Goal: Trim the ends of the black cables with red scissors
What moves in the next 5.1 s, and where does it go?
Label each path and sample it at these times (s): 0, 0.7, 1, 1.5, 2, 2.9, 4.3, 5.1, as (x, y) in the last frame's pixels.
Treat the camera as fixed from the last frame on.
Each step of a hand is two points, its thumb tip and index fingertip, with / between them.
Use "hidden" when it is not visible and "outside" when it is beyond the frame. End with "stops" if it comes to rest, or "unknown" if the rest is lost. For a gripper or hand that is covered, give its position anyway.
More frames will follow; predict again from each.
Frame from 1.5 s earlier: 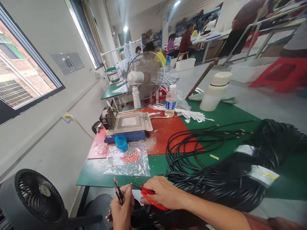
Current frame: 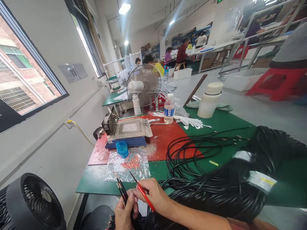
left hand: (133, 191)/(137, 199) (132, 192)/(138, 203) (133, 192)/(137, 202) (131, 192)/(136, 203) (131, 194)/(136, 206) (135, 196)/(140, 210) (136, 196)/(140, 204) (135, 194)/(138, 200)
right hand: (132, 194)/(142, 200) (134, 184)/(141, 200) (135, 187)/(139, 201) (136, 186)/(141, 202) (134, 191)/(140, 204) (135, 190)/(146, 205) (136, 189)/(144, 201) (134, 189)/(143, 199)

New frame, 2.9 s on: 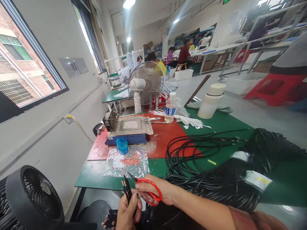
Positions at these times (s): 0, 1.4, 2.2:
left hand: (136, 191)/(140, 204) (136, 191)/(140, 199) (135, 189)/(138, 195)
right hand: (136, 184)/(147, 199) (137, 184)/(145, 195) (135, 184)/(143, 194)

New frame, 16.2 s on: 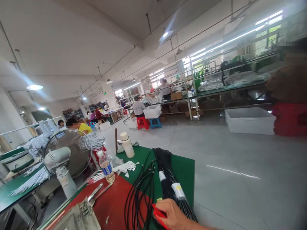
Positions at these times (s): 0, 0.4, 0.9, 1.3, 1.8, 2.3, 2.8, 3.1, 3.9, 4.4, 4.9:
red-handled scissors: (159, 215) (158, 218) (160, 225) outside hidden hidden hidden outside hidden outside outside
right hand: (153, 212)/(164, 219) (152, 215)/(163, 221) (155, 225)/outside outside unknown

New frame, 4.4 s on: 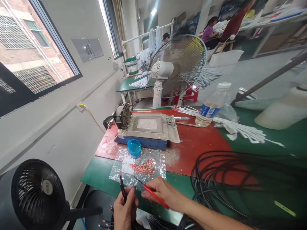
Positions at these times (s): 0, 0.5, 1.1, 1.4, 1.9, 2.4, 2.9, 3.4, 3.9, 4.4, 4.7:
red-handled scissors: (151, 192) (152, 185) (152, 187) (153, 189) (153, 193) stops
small bunch of black cables: (123, 190) (132, 191) (133, 192) (134, 192) (133, 196) stops
left hand: (134, 187)/(134, 188) (143, 193)/(144, 195) (142, 194)/(146, 205) (143, 195)/(145, 208) (142, 196)/(145, 202) (139, 196)/(144, 210) (140, 197)/(145, 210) (140, 198)/(145, 209) (142, 200)/(146, 210) (139, 198)/(144, 207) (142, 198)/(143, 197)
right hand: (141, 196)/(156, 201) (143, 188)/(149, 198) (143, 187)/(148, 199) (143, 184)/(149, 202) (142, 187)/(149, 205) (143, 193)/(147, 211) (143, 189)/(147, 212) (142, 191)/(147, 209) (141, 187)/(147, 208) (142, 192)/(147, 210) (142, 187)/(147, 208)

